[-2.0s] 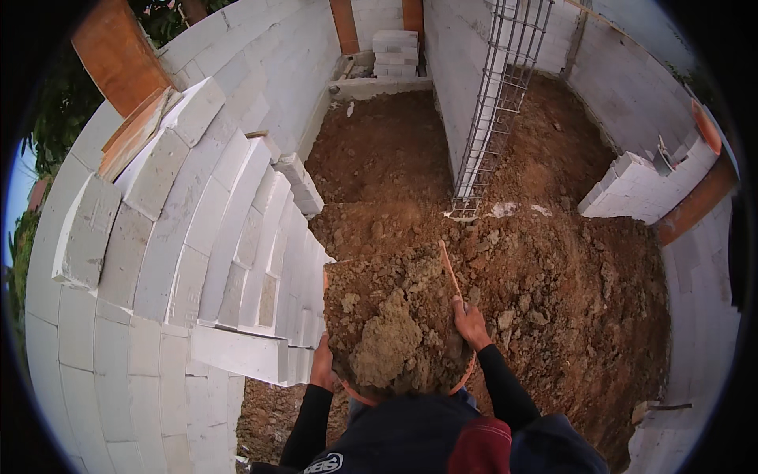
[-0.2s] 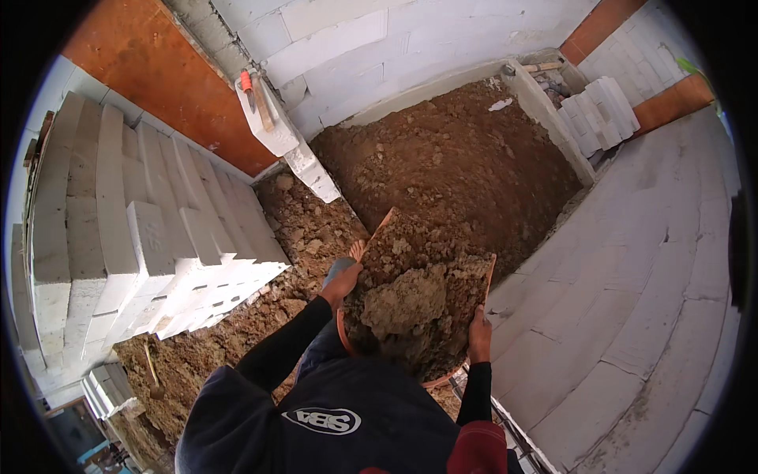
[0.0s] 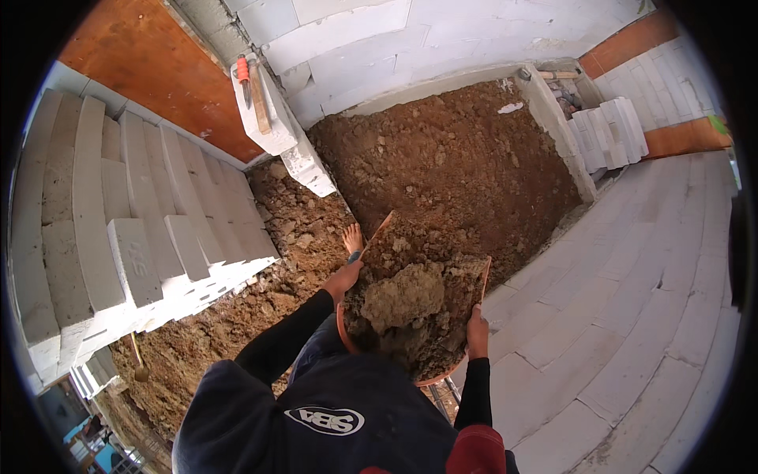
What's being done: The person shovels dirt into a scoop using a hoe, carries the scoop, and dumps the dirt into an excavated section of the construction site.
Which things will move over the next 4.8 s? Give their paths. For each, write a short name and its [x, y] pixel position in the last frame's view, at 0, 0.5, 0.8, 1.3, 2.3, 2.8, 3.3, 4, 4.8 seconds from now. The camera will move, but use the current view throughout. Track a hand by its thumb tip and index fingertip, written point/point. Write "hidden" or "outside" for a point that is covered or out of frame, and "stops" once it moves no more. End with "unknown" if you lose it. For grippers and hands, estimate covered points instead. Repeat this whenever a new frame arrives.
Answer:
orange plastic scoop: [412, 302] [401, 260] [422, 244] [463, 222] [476, 202] [481, 175] [469, 181] [473, 172] [467, 182]
left hand: [363, 260]/[358, 262] [351, 237]/[356, 242] [370, 246]/[373, 248] [325, 206]/[327, 217] [267, 102]/[237, 115] [267, 103]/[237, 112] [286, 117]/[248, 110] stops
right hand: [475, 305]/[471, 318] [471, 222]/[469, 225] [442, 196]/[458, 195] [478, 238]/[495, 233] [481, 217]/[493, 225] [489, 189]/[505, 194] [479, 191]/[489, 201] stops

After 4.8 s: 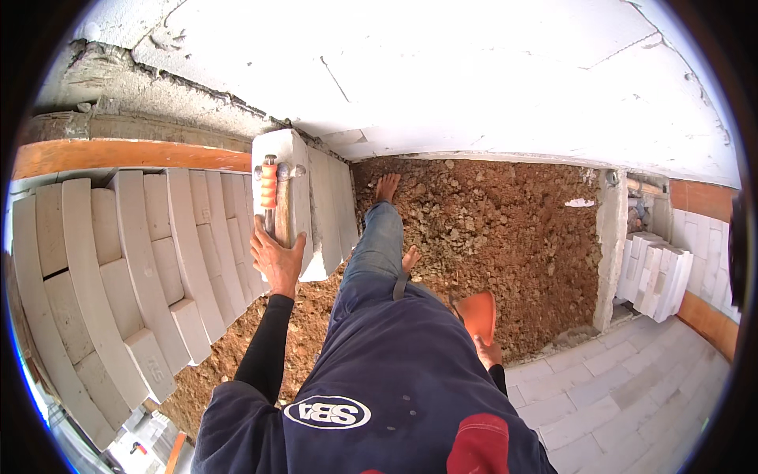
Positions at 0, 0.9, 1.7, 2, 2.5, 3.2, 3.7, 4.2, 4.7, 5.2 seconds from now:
orange plastic scoop: [476, 320] [497, 311] [513, 282] [512, 288] [526, 302] [509, 304] [508, 283] [500, 273] [500, 284] [503, 292]
left hand: [302, 237]/[255, 218] [298, 243]/[253, 222] [301, 246]/[256, 225] [302, 243]/[257, 222] [310, 240]/[262, 219] [305, 231]/[265, 216] [294, 231]/[250, 208] [298, 231]/[245, 209] [308, 232]/[264, 205] [276, 231]/[238, 213]
right hand: [475, 336]/[483, 351] [493, 330]/[501, 342] [511, 306]/[517, 315] [518, 306]/[526, 315] [525, 319]/[536, 326] [500, 310]/[509, 321] [510, 298]/[524, 309] [502, 283]/[512, 292] [501, 293]/[511, 303] [503, 301]/[512, 312]

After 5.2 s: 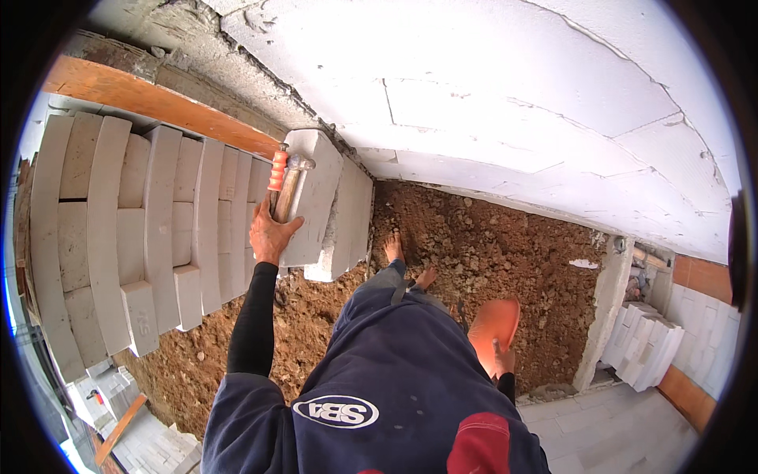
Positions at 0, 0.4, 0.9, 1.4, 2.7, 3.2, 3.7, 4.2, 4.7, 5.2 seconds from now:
orange plastic scoop: [494, 332] [485, 329] [496, 313] [512, 300] [514, 228] [485, 210] [491, 210] [496, 209] hidden hidden
left hand: [297, 222]/[265, 196] [297, 222]/[262, 194] [301, 217]/[261, 186] [248, 212]/[246, 209] [362, 337]/[361, 341] [370, 347]/[372, 349] [389, 335]/[394, 339] [365, 342]/[369, 344] [371, 340]/[376, 342] [431, 361]/[438, 361]
right hand: [492, 340]/[497, 353] [489, 333]/[496, 347] [499, 316]/[503, 332] [511, 324]/[527, 334] [521, 239]/[541, 235] [486, 219]/[501, 207] [502, 202]/[513, 192] [514, 222]/[524, 215] [498, 217]/[510, 209] [444, 203]/[454, 185]

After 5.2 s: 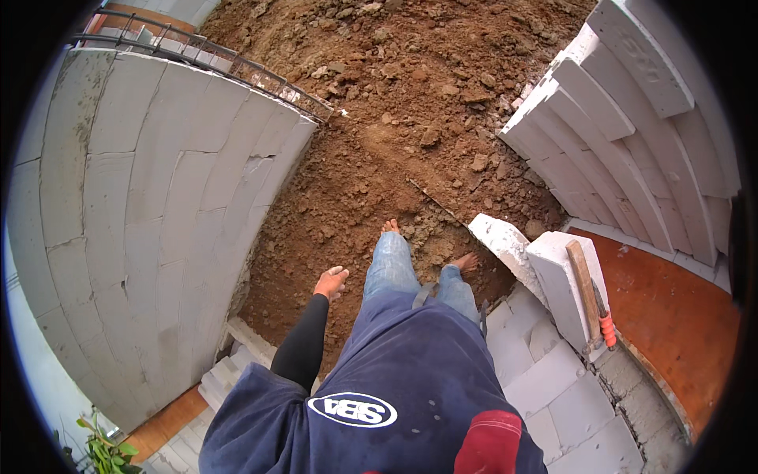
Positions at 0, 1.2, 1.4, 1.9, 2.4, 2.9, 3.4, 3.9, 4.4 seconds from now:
orange plastic scoop: hidden [480, 305] [469, 292] [451, 238] [468, 165] outside outside outside outside
left hand: [348, 271]/[341, 268] [300, 270]/[298, 267] [302, 271]/[302, 267] [299, 110]/[299, 111] [298, 67]/[299, 70] outside outside outside outside
right hand: [473, 349]/[478, 359] [460, 313]/[483, 329] [448, 295]/[470, 312] [427, 226]/[451, 253] [474, 135]/[486, 148] outside outside [529, 16]/[532, 22] outside

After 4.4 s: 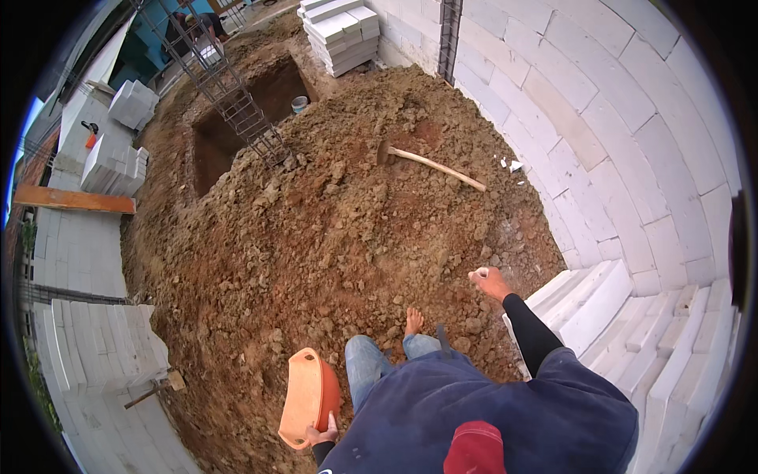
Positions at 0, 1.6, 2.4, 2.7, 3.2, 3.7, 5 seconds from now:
orange plastic scoop: [309, 397] [282, 270] [285, 187] [308, 185] [399, 229] [427, 252] [427, 252]
wooden-handled hoe: [430, 164] [428, 160] [396, 183] [372, 210] [317, 315] [331, 308] [308, 106]
left hand: [310, 422]/[316, 414] [258, 255]/[263, 271] [263, 170]/[268, 179] [285, 165]/[286, 176] [356, 194]/[345, 217] [281, 135]/[278, 136] [308, 75]/[304, 77]
right hand: [472, 280]/[474, 281] [469, 190]/[482, 184] [383, 224]/[389, 232] [343, 241]/[342, 248] [281, 302]/[277, 307] [299, 286]/[295, 290] [356, 103]/[367, 92]

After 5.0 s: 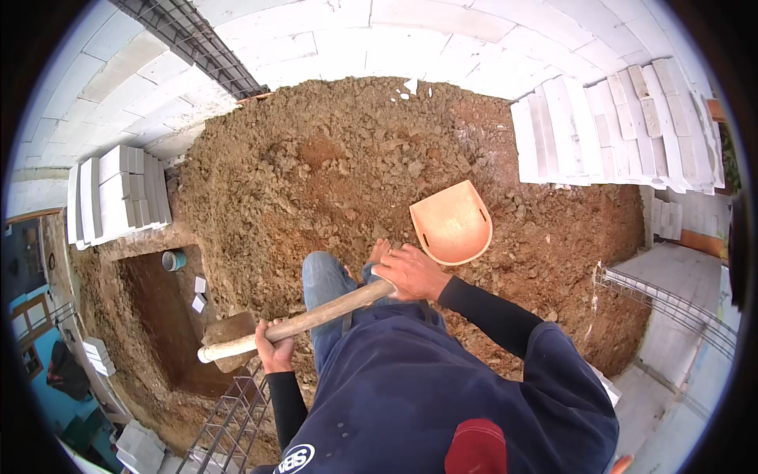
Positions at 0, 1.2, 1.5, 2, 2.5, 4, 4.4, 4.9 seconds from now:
wooden-handled hoe: [302, 322] [175, 128] [320, 134] [429, 219] [244, 163] [217, 190] [195, 152] [314, 196]
left hand: [260, 320]/[263, 326] [192, 118]/[184, 129] [335, 134]/[332, 140] [426, 210]/[423, 215] [227, 147]/[227, 155] [236, 179]/[235, 185] [187, 138]/[182, 144] [314, 191]/[313, 193]
right hand: [392, 291]/[379, 271] [235, 128]/[234, 124] [359, 158]/[359, 153] [499, 267]/[498, 255] [323, 188]/[320, 179] [306, 219]/[305, 207] [249, 183]/[250, 174] [340, 230]/[349, 223]

